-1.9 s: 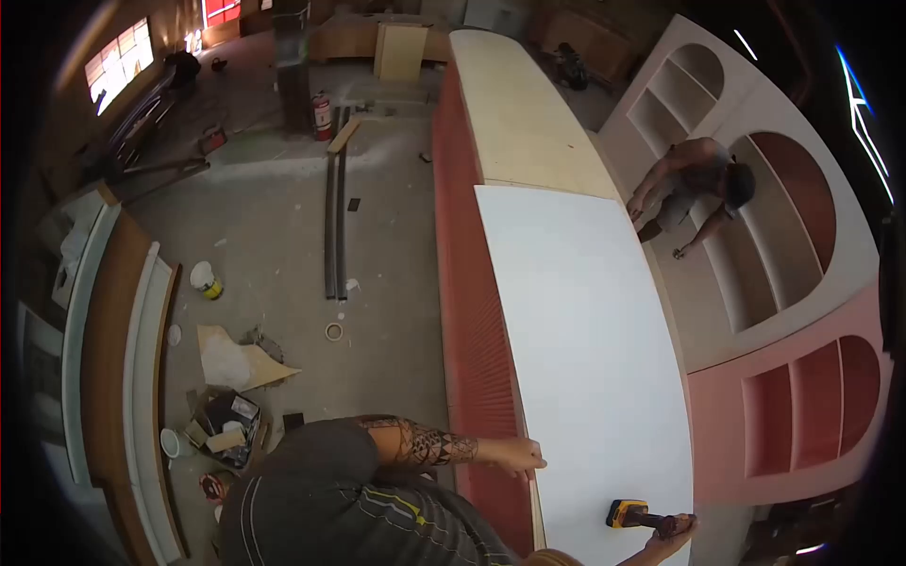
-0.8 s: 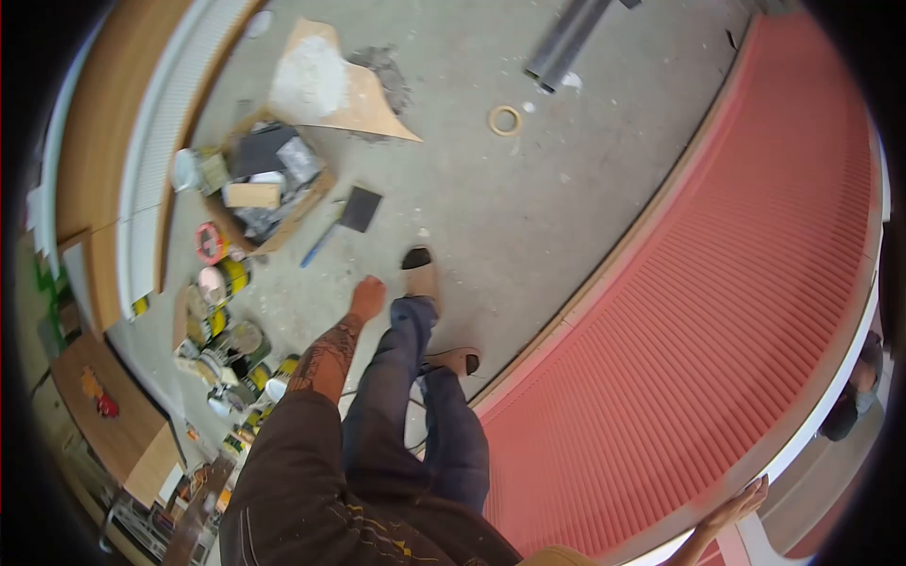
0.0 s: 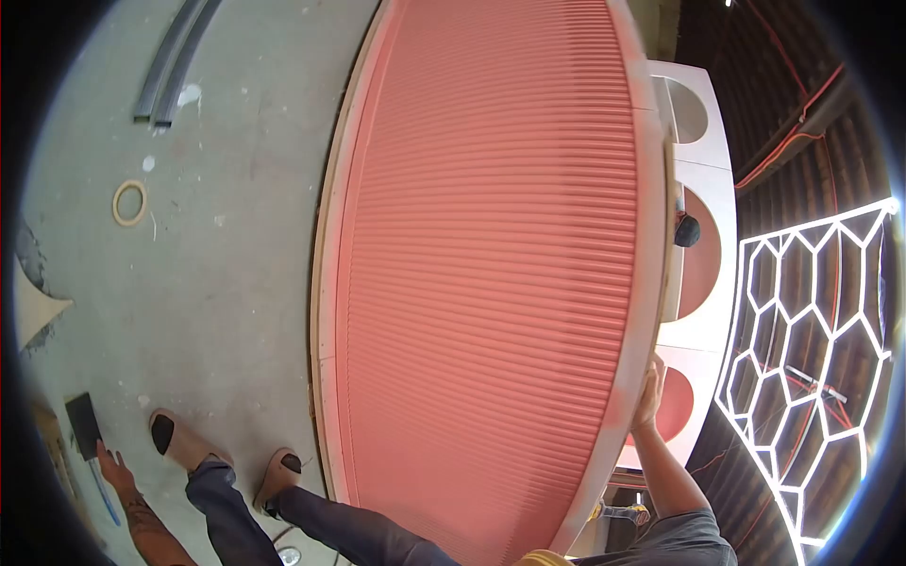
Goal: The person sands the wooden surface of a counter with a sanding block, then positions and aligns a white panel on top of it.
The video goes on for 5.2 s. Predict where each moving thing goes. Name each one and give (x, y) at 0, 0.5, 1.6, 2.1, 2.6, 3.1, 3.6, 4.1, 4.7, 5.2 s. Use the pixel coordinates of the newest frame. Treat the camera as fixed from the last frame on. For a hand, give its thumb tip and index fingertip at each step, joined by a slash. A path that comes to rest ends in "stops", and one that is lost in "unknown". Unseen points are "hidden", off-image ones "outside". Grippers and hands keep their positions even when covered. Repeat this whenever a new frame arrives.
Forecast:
dark gray sanding block: (84, 423) (162, 499) (645, 123) outside (614, 5) (628, 88) (640, 163) (645, 171) (632, 125) (613, 78)
left hand: (102, 435)/(93, 423) (146, 500)/(137, 495) (644, 122)/(652, 124) (612, 5)/(621, 4) (613, 25)/(616, 23) (624, 90)/(629, 95) (630, 160)/(636, 169) (634, 169)/(641, 179) (627, 127)/(633, 130) (612, 95)/(613, 93)
right hand: (646, 368)/(642, 353) (643, 365)/(648, 350) (639, 370)/(639, 354) (665, 312)/(665, 312) (647, 185)/(646, 206) stops

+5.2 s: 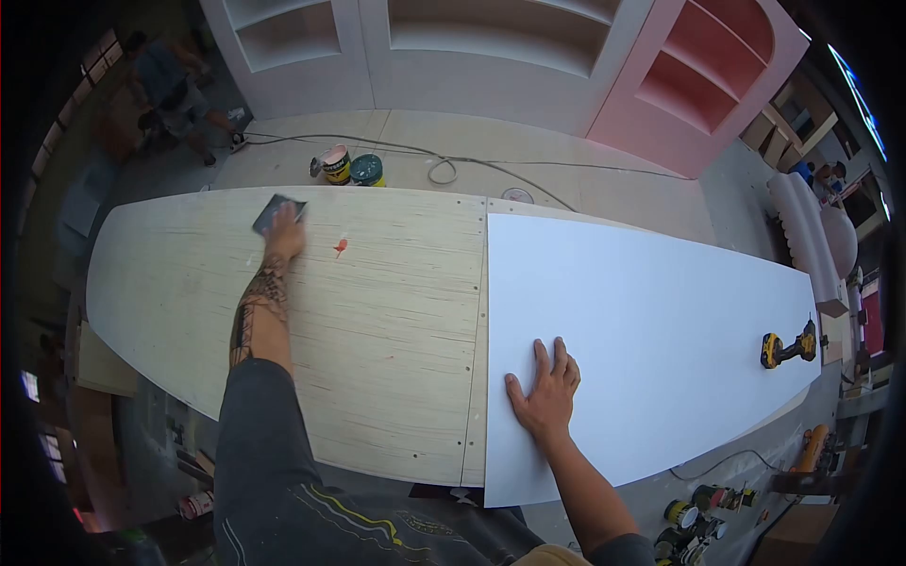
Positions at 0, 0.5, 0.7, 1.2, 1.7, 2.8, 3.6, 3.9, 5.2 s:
dark gray sanding block: (279, 216) (268, 367) (245, 408) (248, 425) (216, 404) (204, 352) (105, 333) (83, 322) (75, 285)
left hand: (312, 218)/(301, 200) (297, 383)/(282, 356) (272, 413)/(250, 393) (281, 430)/(258, 407) (242, 420)/(229, 395) (206, 379)/(206, 351) (112, 346)/(108, 332) (87, 332)/(89, 325) (79, 289)/(77, 284)
right hand: (514, 378)/(543, 345) (512, 378)/(541, 344) (511, 378)/(541, 343) (505, 389)/(532, 348) (500, 422)/(535, 397) (488, 396)/(528, 394) (166, 297)/(178, 278) (165, 297)/(175, 278) (138, 286)/(141, 273)

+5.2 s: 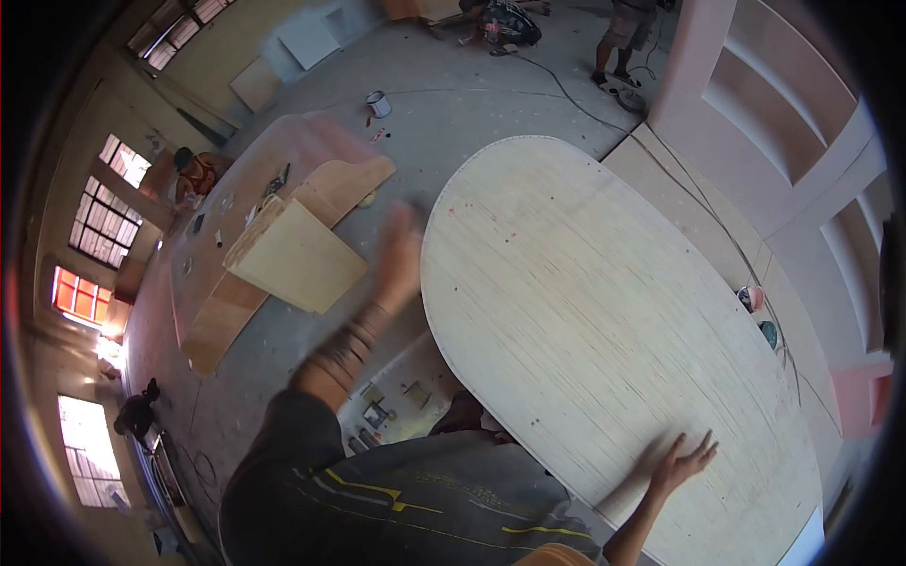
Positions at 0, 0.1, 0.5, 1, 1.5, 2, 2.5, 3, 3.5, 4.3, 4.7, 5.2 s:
dark gray sanding block: (406, 219) (533, 285) (396, 182) (544, 168) (677, 273) (715, 297) (626, 175) (646, 554) (579, 325) (754, 334) outside (774, 502)
left hand: (421, 243)/(413, 220) (515, 301)/(530, 278) (419, 193)/(415, 175) (548, 202)/(556, 182) (660, 282)/(677, 274) (701, 321)/(719, 306) (638, 205)/(645, 185) (623, 548)/(645, 556) (601, 354)/(606, 322) (761, 362)/(767, 337) outside (759, 516)/(773, 504)
right hand: (687, 436)/(713, 433) (672, 408)/(700, 403) (665, 386)/(693, 386) (664, 385)/(692, 385) (662, 388)/(692, 387) (661, 384)/(696, 387) (663, 384)/(699, 389) outside outside outside outside outside

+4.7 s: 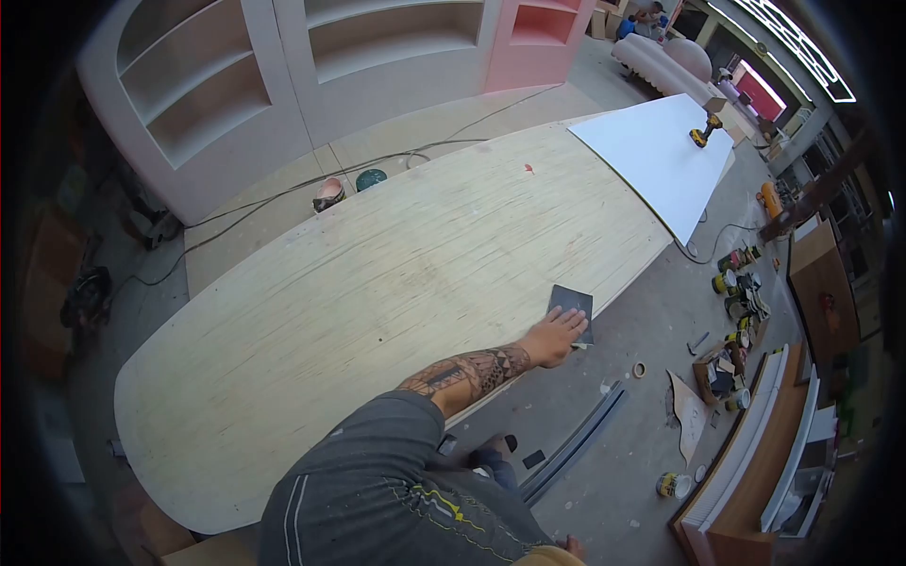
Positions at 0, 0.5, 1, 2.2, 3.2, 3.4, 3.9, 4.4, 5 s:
dark gray sanding block: (571, 314) (482, 223) (466, 188) (471, 216) (455, 209) (479, 240) (505, 206) (581, 184) (542, 181)
left hand: (564, 338)/(579, 316) (497, 243)/(490, 220) (490, 204)/(472, 184) (498, 231)/(476, 213) (479, 223)/(459, 206) (501, 251)/(483, 229) (515, 229)/(506, 200) (586, 205)/(578, 181) (554, 200)/(539, 179)
right hand: (600, 538)/(589, 533) (615, 436)/(605, 442) (676, 355)/(670, 355) (620, 230)/(624, 212) stops

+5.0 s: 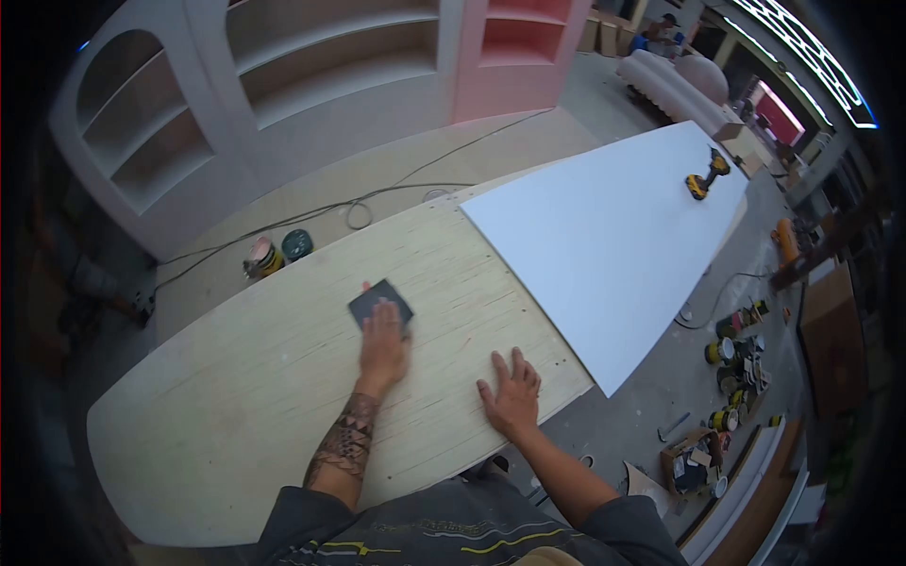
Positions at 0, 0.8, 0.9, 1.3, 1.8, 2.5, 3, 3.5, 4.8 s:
dark gray sanding block: (381, 307) (279, 375) (279, 375) (277, 383) (277, 365) (283, 373) (262, 333) (270, 432) (327, 446)
left hand: (396, 333)/(378, 304) (308, 370)/(287, 352) (308, 370)/(290, 352) (306, 379)/(290, 361) (307, 368)/(292, 348) (314, 372)/(294, 356) (285, 324)/(266, 311) (291, 426)/(274, 408) (351, 456)/(340, 431)
right hand: (481, 384)/(499, 354) (483, 383)/(498, 352) (483, 383)/(498, 352) (483, 383)/(498, 353) (481, 383)/(497, 352) (483, 384)/(498, 354) (477, 381)/(497, 352) (542, 449)/(545, 433) (579, 503)/(575, 502)

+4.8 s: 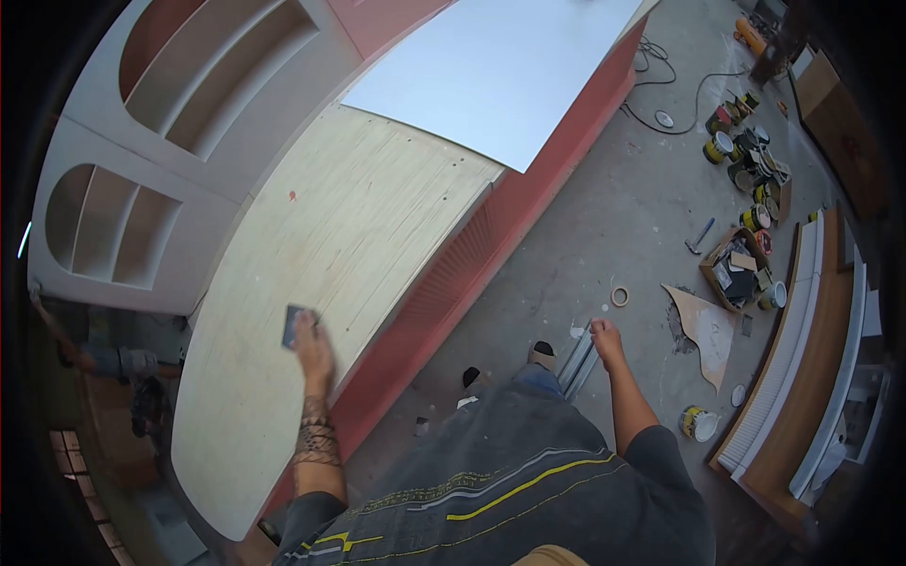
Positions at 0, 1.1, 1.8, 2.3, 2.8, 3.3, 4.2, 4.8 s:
dark gray sanding block: (299, 328) (292, 388) (322, 352) (294, 407) (287, 438) (275, 458) (273, 426) (282, 412)
left hand: (320, 329)/(307, 312) (312, 383)/(293, 374) (348, 353)/(325, 341) (313, 396)/(292, 392) (304, 425)/(286, 421) (293, 443)/(274, 436) (298, 426)/(279, 415) (306, 409)/(287, 400)
right hand: (590, 321)/(590, 324) (403, 302)/(397, 257) (418, 305)/(399, 256) (421, 304)/(398, 255) (420, 299)/(398, 256) (419, 295)/(400, 254) (419, 298)/(400, 251) (414, 301)/(400, 251)

